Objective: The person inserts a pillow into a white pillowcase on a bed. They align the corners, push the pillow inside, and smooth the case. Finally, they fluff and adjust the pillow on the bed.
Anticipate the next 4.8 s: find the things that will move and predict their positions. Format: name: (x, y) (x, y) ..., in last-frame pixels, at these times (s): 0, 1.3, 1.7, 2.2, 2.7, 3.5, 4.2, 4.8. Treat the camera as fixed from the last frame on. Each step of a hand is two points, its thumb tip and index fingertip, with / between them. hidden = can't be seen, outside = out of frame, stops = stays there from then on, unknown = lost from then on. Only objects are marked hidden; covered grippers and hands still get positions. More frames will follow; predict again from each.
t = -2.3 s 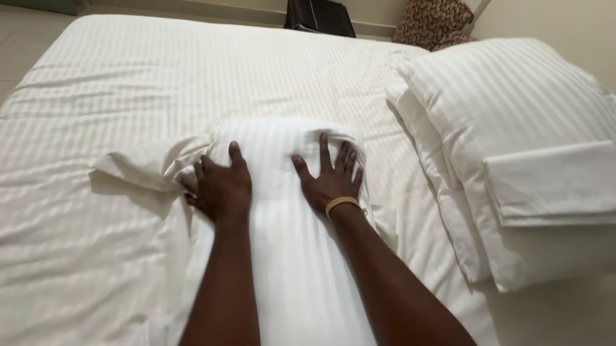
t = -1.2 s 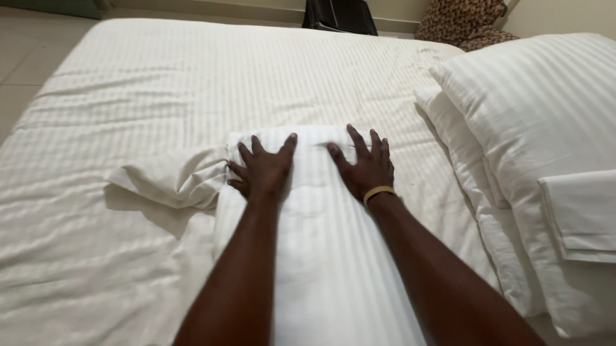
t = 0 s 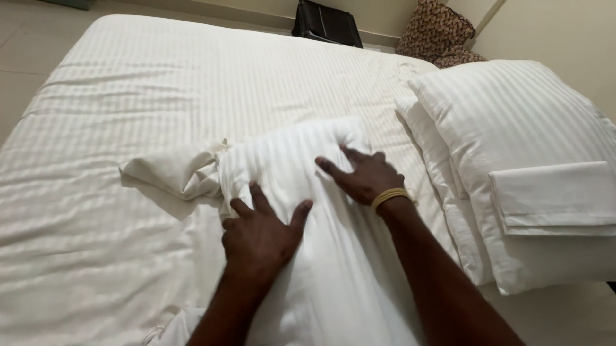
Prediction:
white striped pillow: (322, 240) (317, 240) (319, 242) (327, 245) (301, 229) (320, 222) (315, 212) (322, 219)
left hand: (310, 204)/(250, 183) (311, 149)/(263, 137) (307, 149)/(262, 136) (303, 202)/(245, 174) (221, 171)/(211, 172) (260, 214)/(222, 253) (226, 176)/(130, 169) (295, 200)/(258, 159)
right hand: (317, 170)/(347, 148) (321, 162)/(335, 144) (336, 181)/(355, 156) (368, 224)/(383, 190) (390, 275)/(390, 204) (429, 188)/(430, 174) (400, 217)/(437, 182) (396, 205)/(405, 180)

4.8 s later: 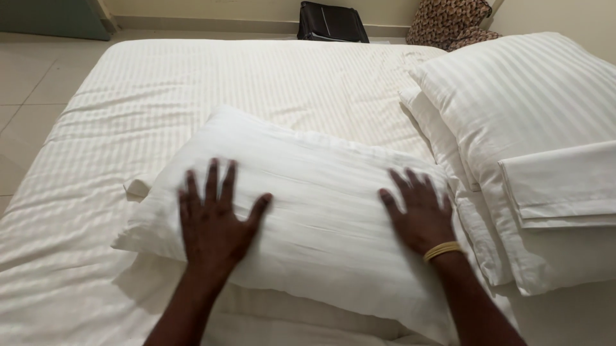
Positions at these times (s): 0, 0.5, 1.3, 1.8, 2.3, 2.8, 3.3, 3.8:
white striped pillow: (303, 216) (299, 210) (289, 210) (292, 206) (291, 208) (298, 208) (299, 212) (299, 214)
left hand: (271, 200)/(232, 163) (266, 200)/(214, 168) (299, 264)/(242, 269) (259, 271)/(249, 277) (226, 272)/(215, 270) (234, 290)/(195, 283) outside/(168, 345) outside
right hand: (381, 196)/(391, 169) (400, 191)/(415, 175) (400, 196)/(422, 183) (406, 194)/(424, 182) (410, 190)/(460, 179) (409, 191)/(446, 176) (408, 190)/(449, 168) (408, 190)/(453, 164)

